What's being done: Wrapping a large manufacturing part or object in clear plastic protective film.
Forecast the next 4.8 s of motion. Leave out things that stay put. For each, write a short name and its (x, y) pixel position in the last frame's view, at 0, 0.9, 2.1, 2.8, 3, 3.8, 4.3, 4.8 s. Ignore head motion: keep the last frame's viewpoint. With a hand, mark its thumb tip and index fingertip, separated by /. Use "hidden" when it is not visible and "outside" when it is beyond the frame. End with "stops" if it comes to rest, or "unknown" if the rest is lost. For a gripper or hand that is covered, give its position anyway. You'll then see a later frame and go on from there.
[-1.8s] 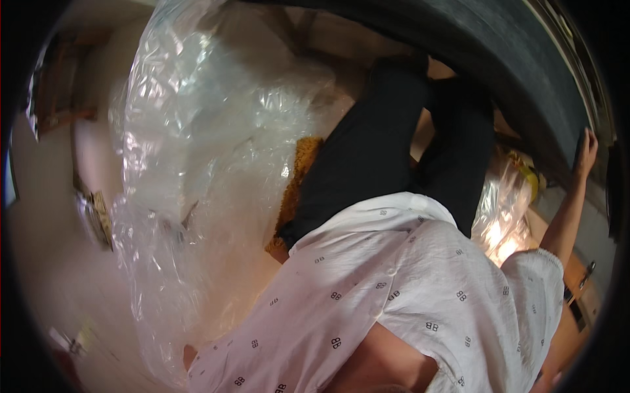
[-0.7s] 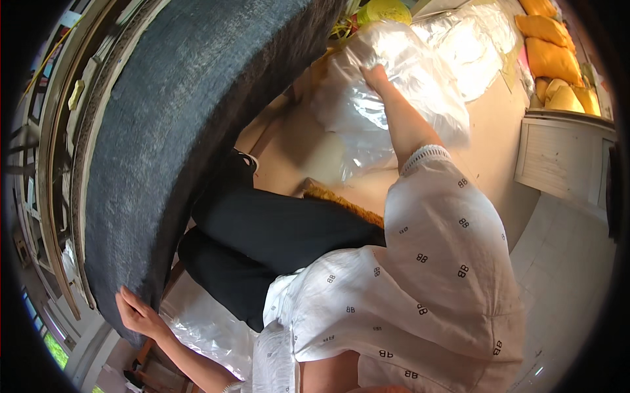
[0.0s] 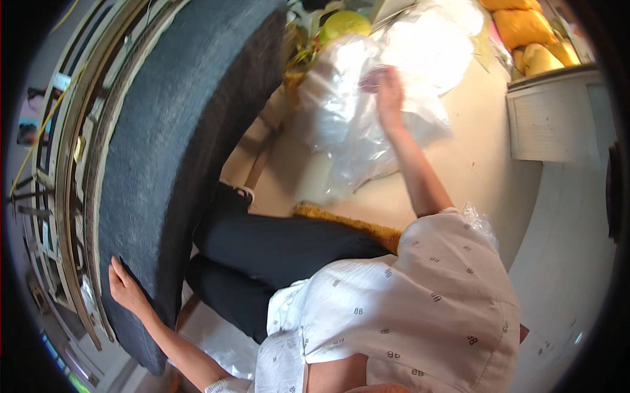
clear plastic sheet: (366, 113) (218, 216) (163, 308) (160, 300) (166, 289) (178, 272) (175, 251) (177, 243)
left hand: (114, 265)/(120, 275) (109, 374)/(105, 371) (143, 343)/(133, 340) (130, 335)/(123, 339) (124, 329)/(119, 337) (195, 354)/(201, 357) (209, 371)/(208, 366) (198, 354)/(202, 353)
right hand: (375, 74)/(369, 72) (138, 120)/(121, 105) (227, 17)/(219, 0) outside outside (117, 191)/(104, 186) (113, 175)/(100, 171) (113, 171)/(101, 164)

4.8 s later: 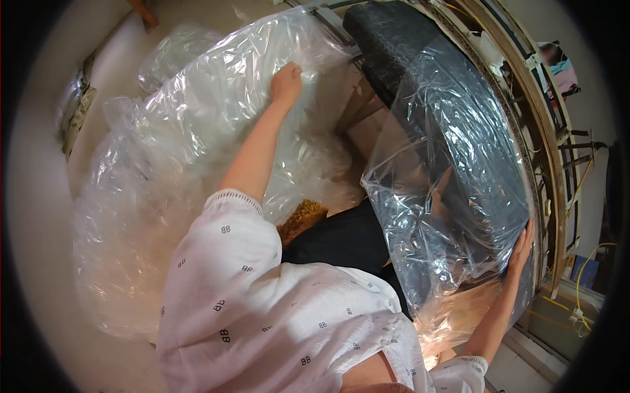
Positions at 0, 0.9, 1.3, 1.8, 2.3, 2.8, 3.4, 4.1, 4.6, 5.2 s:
clear plastic sheet: (445, 192) (455, 191) (455, 212) (486, 205) (486, 205) (486, 205) (486, 205) hidden hidden hidden
clear plastic sheet: (271, 84) (292, 113) (318, 136) (317, 131) (325, 159) (456, 289) (426, 309) (426, 271) (417, 267) (473, 264)
left hand: (301, 70)/(295, 72) (392, 231)/(381, 234) (395, 310)/(387, 305) (405, 367)/(401, 362) (320, 134)/(336, 120) (429, 380)/(446, 387) (502, 255)/(503, 250) (506, 227)/(505, 218) (389, 10)/(377, 2) (399, 11)/(391, 7)
right hand: (525, 231)/(532, 218) (519, 195)/(513, 173) (489, 171)/(503, 156) (361, 172)/(354, 153) (415, 362)/(389, 374) (469, 315)/(447, 311) outside (445, 295)/(450, 293) (425, 334)/(424, 333) (519, 308)/(523, 305)

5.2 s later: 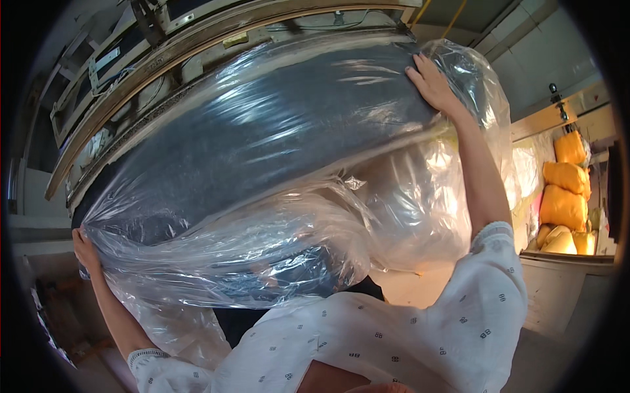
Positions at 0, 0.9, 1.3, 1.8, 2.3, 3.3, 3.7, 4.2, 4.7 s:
clear plastic sheet: (295, 177) (170, 294) (206, 237) (262, 206) (259, 206) (221, 225) (256, 195) (264, 207) (218, 241)
left hand: (80, 231)/(80, 232) (102, 222)/(96, 218) (107, 252)/(95, 254) (86, 199)/(79, 191) (202, 253)/(197, 239) (107, 226)/(110, 210) (102, 212)/(101, 203) (100, 207)/(96, 199) (96, 222)/(88, 213)
right hand: (413, 69)/(414, 56) (131, 263)/(100, 196) (391, 54)/(382, 57) (395, 78)/(406, 81) (397, 72)/(396, 65) (504, 78)/(510, 75) (355, 168)/(359, 149) (337, 198)/(340, 185) (362, 106)/(365, 105)

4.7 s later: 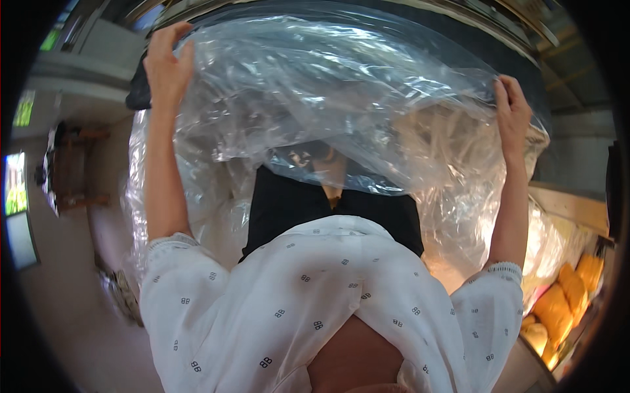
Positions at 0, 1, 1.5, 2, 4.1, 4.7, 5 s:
clear plastic sheet: (335, 108) (344, 102) (301, 94) (294, 90) (360, 118) (346, 116) (341, 102)
left hand: (191, 39)/(189, 27) (200, 64)/(199, 55) (174, 69)/(162, 66) (165, 47)/(164, 51) (130, 66)/(125, 71) (61, 74)/(61, 77) (50, 106)/(50, 107)
right hand: (502, 82)/(501, 84) (534, 80)/(529, 82) (537, 86)/(532, 91) (535, 86)/(529, 84) (493, 136)/(496, 141) (478, 120)/(474, 116) (485, 100)/(487, 99)

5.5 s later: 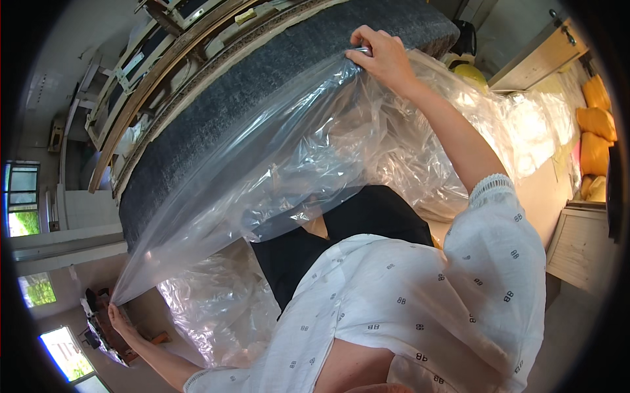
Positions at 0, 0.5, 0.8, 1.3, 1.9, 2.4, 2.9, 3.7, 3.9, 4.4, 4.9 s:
clear plastic sheet: (290, 157) (242, 127) (262, 132) (263, 125) (265, 117) (281, 120) (334, 140) (346, 211) (356, 206) (377, 122) (278, 159)
left hand: (111, 305)/(111, 304) (102, 237)/(104, 234) (115, 209)/(117, 211) (113, 196)/(115, 198) (110, 208)/(115, 209) (113, 168)/(107, 161) (218, 138)/(221, 142) (105, 242)/(103, 241) (128, 207)/(127, 206) (128, 245)/(132, 252) (126, 218)/(129, 224)
right hand: (353, 53)/(360, 51) outside outside outside outside (366, 21)/(378, 27) (389, 66)/(384, 68) (486, 201)/(486, 193) (532, 197)/(531, 189) outside outside

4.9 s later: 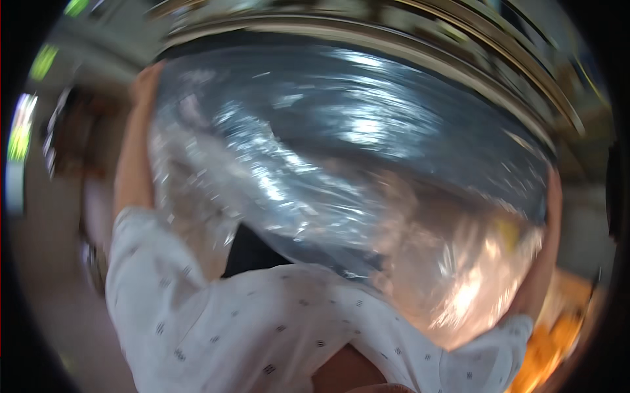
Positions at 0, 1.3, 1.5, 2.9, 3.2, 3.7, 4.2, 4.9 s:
clear plastic sheet: (345, 167) (331, 144) (304, 153) (325, 134) (339, 181) (370, 212) (331, 170) (298, 167)
left hand: (156, 70)/(154, 76) (176, 39)/(175, 41) (177, 39)/(175, 41) (179, 40)/(176, 42) (175, 42)/(174, 44) (170, 44)/(169, 47) unknown
right hand: (547, 163)/(546, 157) (302, 243)/(310, 229) (323, 240)/(327, 233) (420, 189)/(445, 159) (480, 251)/(481, 243) (508, 280)/(507, 274) (468, 195)/(466, 190) (454, 189)/(452, 191)

